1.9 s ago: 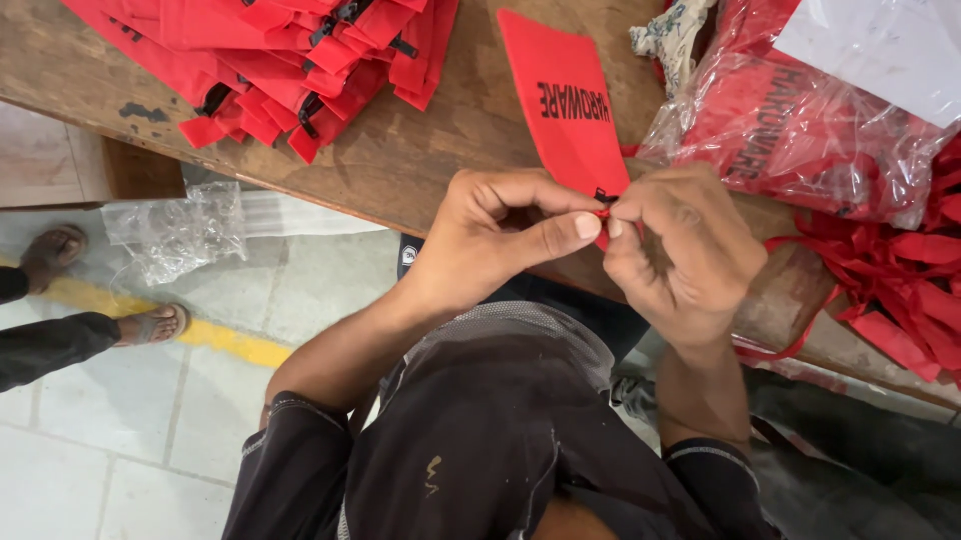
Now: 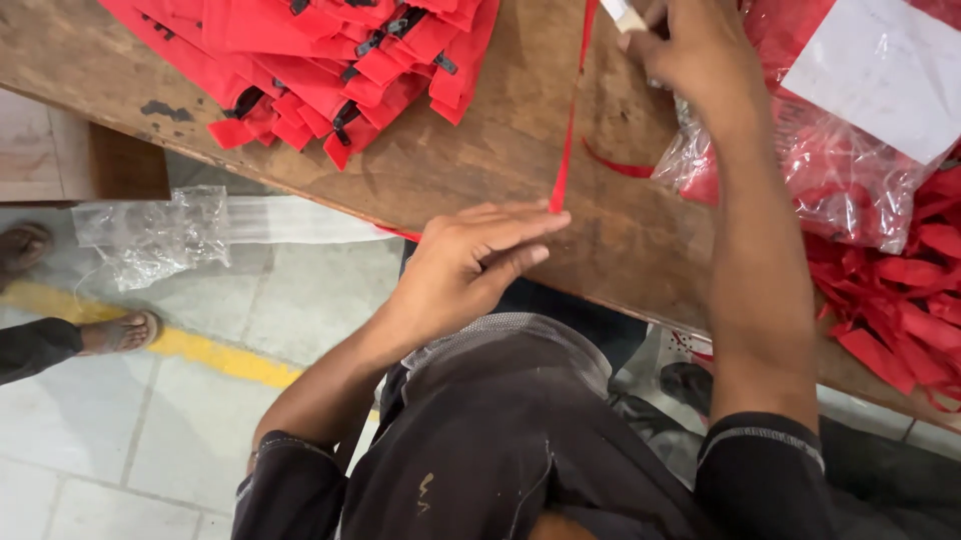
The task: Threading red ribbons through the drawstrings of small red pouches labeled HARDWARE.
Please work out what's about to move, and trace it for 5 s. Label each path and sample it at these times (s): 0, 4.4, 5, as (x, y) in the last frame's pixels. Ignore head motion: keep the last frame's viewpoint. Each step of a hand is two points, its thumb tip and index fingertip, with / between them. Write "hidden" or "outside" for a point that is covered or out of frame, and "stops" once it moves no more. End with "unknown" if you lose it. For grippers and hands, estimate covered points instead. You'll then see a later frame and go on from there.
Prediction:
red HARDWARE pouch: hidden outside (620, 4)
blade with taped handle: (620, 13) (562, 175) (562, 175)
long red ribbon: (560, 187) (480, 244) (500, 223)
left hand: (541, 251)/(559, 212) (472, 250)/(485, 212) (483, 232)/(495, 200)
right hand: (638, 24)/(657, 1) outside (590, 218)/(593, 181)

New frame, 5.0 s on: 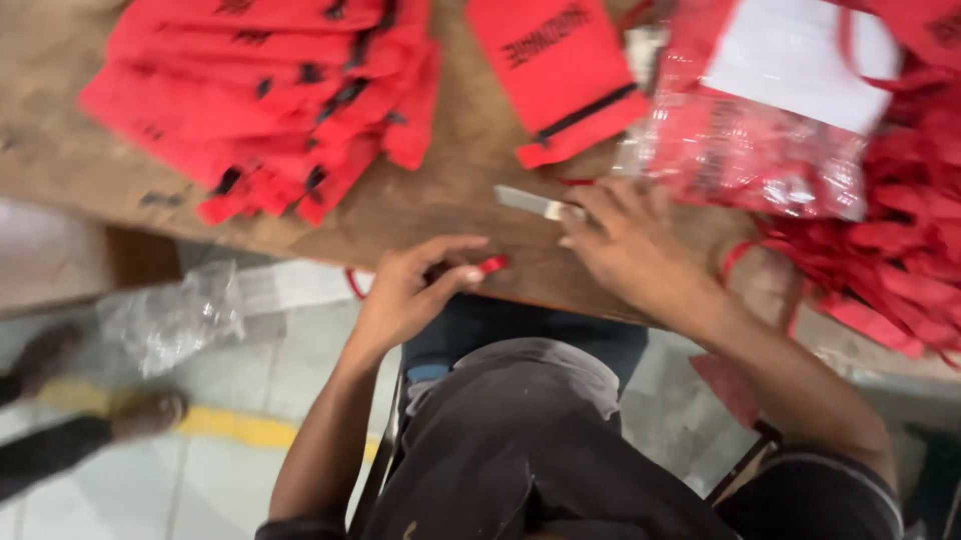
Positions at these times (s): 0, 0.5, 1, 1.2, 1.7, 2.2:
clear plastic bag of red pouches: (758, 108) (758, 108) (732, 112) (723, 84) (816, 182) hidden
long red ribbon: (491, 266) (488, 262) (487, 263) (475, 256) (438, 250) (386, 232)
left hand: (476, 276)/(482, 244) (474, 271)/(474, 246) (471, 275)/(471, 249) (456, 267)/(456, 243) (421, 262)/(417, 239) (367, 238)/(366, 216)
right hand: (576, 245)/(572, 210) (712, 246)/(720, 214) (764, 159)/(761, 142) (777, 118)/(775, 107) outside outside

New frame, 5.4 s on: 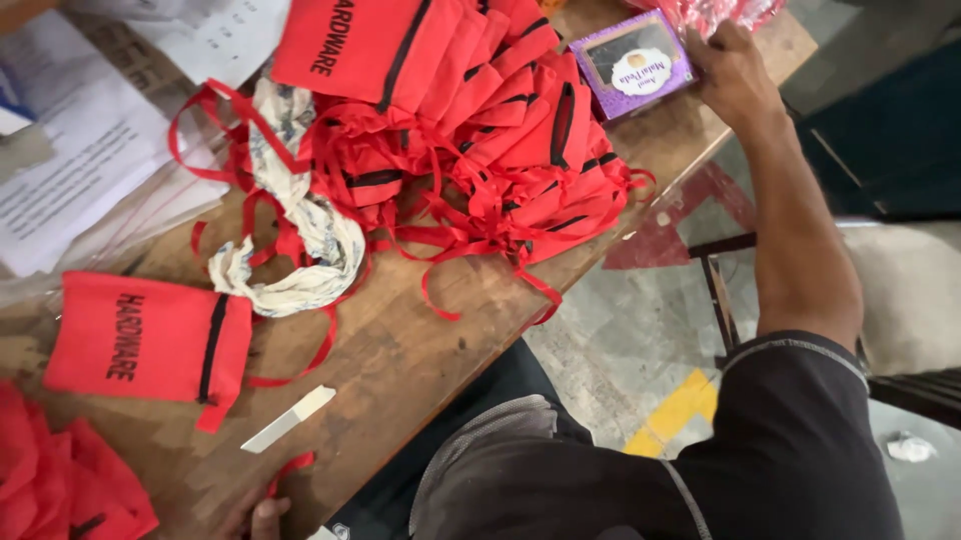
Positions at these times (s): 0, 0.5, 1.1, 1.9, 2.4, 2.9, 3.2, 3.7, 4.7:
red HARDWARE pouch: (150, 341) (150, 341) (150, 341) (150, 341) (150, 341) (150, 341) (150, 341) (150, 341) (196, 391)
blade with taped handle: (288, 418) (288, 418) (288, 418) (287, 379) (347, 275) (362, 260) stops
long red ribbon: (288, 471) (296, 424) (286, 430) (265, 474) (261, 458) (265, 496) (287, 510) (270, 467) (261, 390)
left hand: (268, 507)/(267, 485) (294, 455)/(284, 438) (284, 499)/(244, 493) (279, 486)/(277, 481) (279, 468)/(277, 460) (227, 525)/(184, 522) (251, 518)/(234, 519) (230, 457)/(246, 480) (284, 435)/(228, 412)
right hand: (698, 74)/(688, 38) (502, 311)/(484, 279) (288, 432)/(285, 431) (295, 406)/(259, 397) (302, 393)/(261, 380) (275, 452)/(266, 455) (294, 469)/(292, 467) (269, 454)/(263, 452) (263, 383)/(267, 382)

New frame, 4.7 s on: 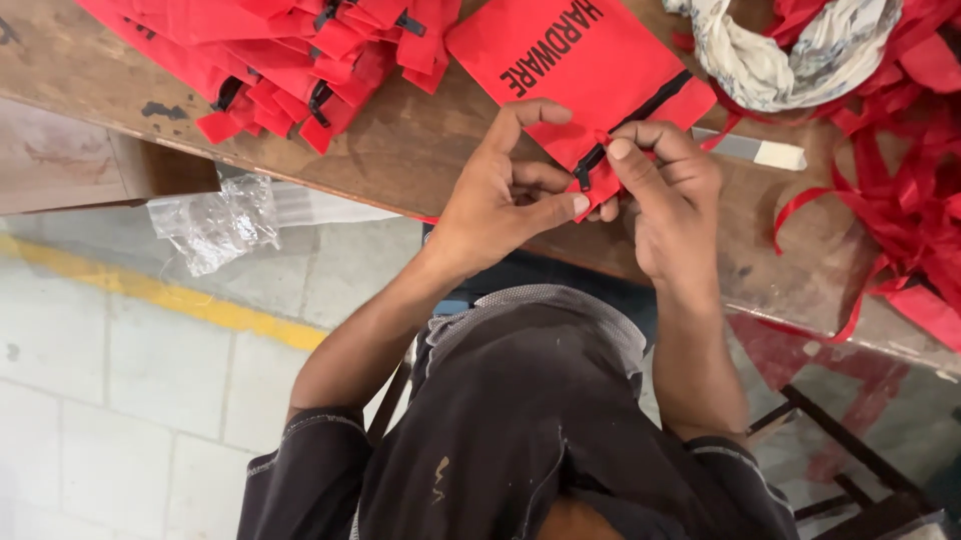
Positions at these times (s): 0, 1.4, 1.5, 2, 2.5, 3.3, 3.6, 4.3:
red HARDWARE pouch: (578, 72) (577, 73) (576, 73) (575, 76) (579, 78) (581, 43) (590, 37) outside
long red ribbon: (604, 143) (594, 212) (596, 209) (589, 226) (580, 238) hidden hidden (571, 150)
left hand: (579, 200)/(558, 120) (584, 182)/(571, 167) (584, 184)/(574, 167) (582, 187)/(581, 174) (563, 182)/(576, 158) (571, 171)/(570, 154) (585, 173)/(580, 146) (555, 160)/(547, 129)
right hand: (623, 143)/(612, 141) (603, 216)/(609, 199) (603, 216)/(617, 195) (595, 207)/(633, 180) (606, 200)/(613, 187) (589, 196)/(592, 148) (604, 178)/(600, 143) (603, 104)/(606, 99)

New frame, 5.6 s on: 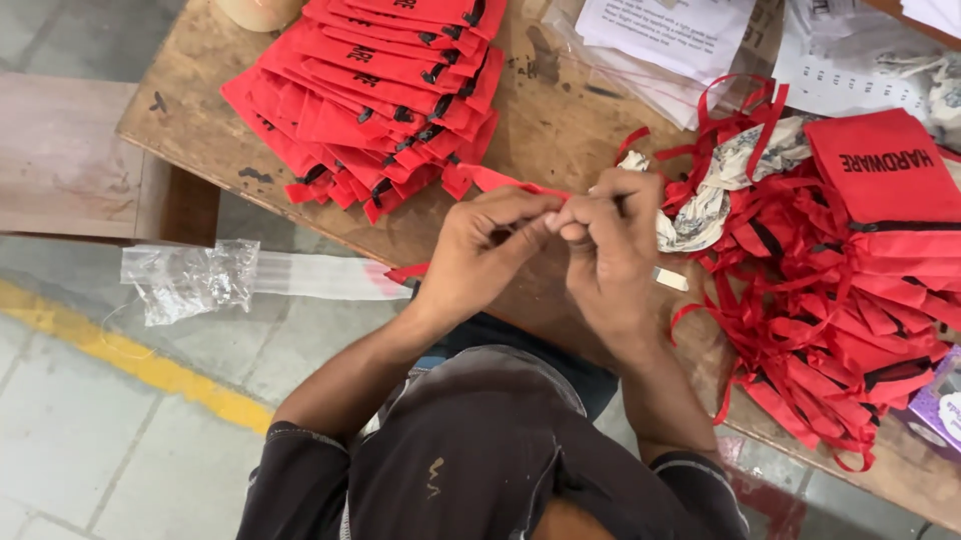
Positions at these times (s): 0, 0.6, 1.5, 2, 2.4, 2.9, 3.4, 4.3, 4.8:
red HARDWARE pouch: (518, 189) (562, 221) (556, 270) (553, 242) (535, 209) (544, 279) (547, 263) (544, 271) (559, 220)
long red ribbon: (553, 219) (557, 206) (575, 212) (581, 204) (500, 252) (401, 299) (415, 246) (407, 249) (559, 245)
left hand: (550, 220)/(562, 203) (544, 230)/(549, 201) (554, 215)/(566, 216) (547, 219)/(555, 218) (532, 233)/(541, 229) (539, 284)/(539, 260) (534, 249)/(544, 218) (550, 246)/(549, 229) (548, 245)/(556, 242)
right hand: (564, 210)/(570, 210) (564, 186)/(565, 193) (574, 208)/(590, 180) (607, 203)/(615, 197) (556, 257)/(559, 244) (578, 249)/(554, 238) (560, 216)/(561, 220) (568, 247)/(573, 228) (569, 245)/(579, 231)

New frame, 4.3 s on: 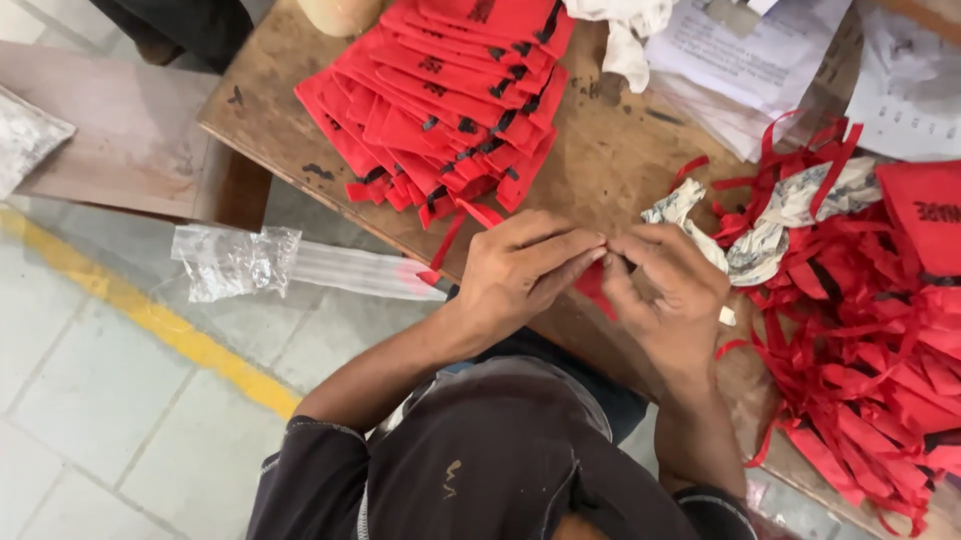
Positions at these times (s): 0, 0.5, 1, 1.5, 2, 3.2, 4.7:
red HARDWARE pouch: (586, 278) (606, 226) (599, 218) (599, 232) (594, 232) (696, 157) (696, 157)
blade with taped handle: (725, 315) (725, 315) (725, 315) (725, 315) (725, 315) (763, 321) (630, 279)
long red ribbon: (449, 240) (603, 253) (608, 244) (622, 247) (611, 288) (622, 262) (604, 281)
left hand: (595, 253)/(596, 235) (592, 251)/(599, 248) (591, 249)/(602, 242) (591, 242)/(600, 240) (599, 278)/(603, 269) (593, 327)/(616, 299) (592, 293)/(587, 280)
right hand: (612, 255)/(620, 237) (613, 253)/(626, 240) (611, 253)/(623, 241) (650, 262)/(654, 251) (619, 294)/(618, 261) (763, 341)/(774, 339) (637, 298)/(634, 293)

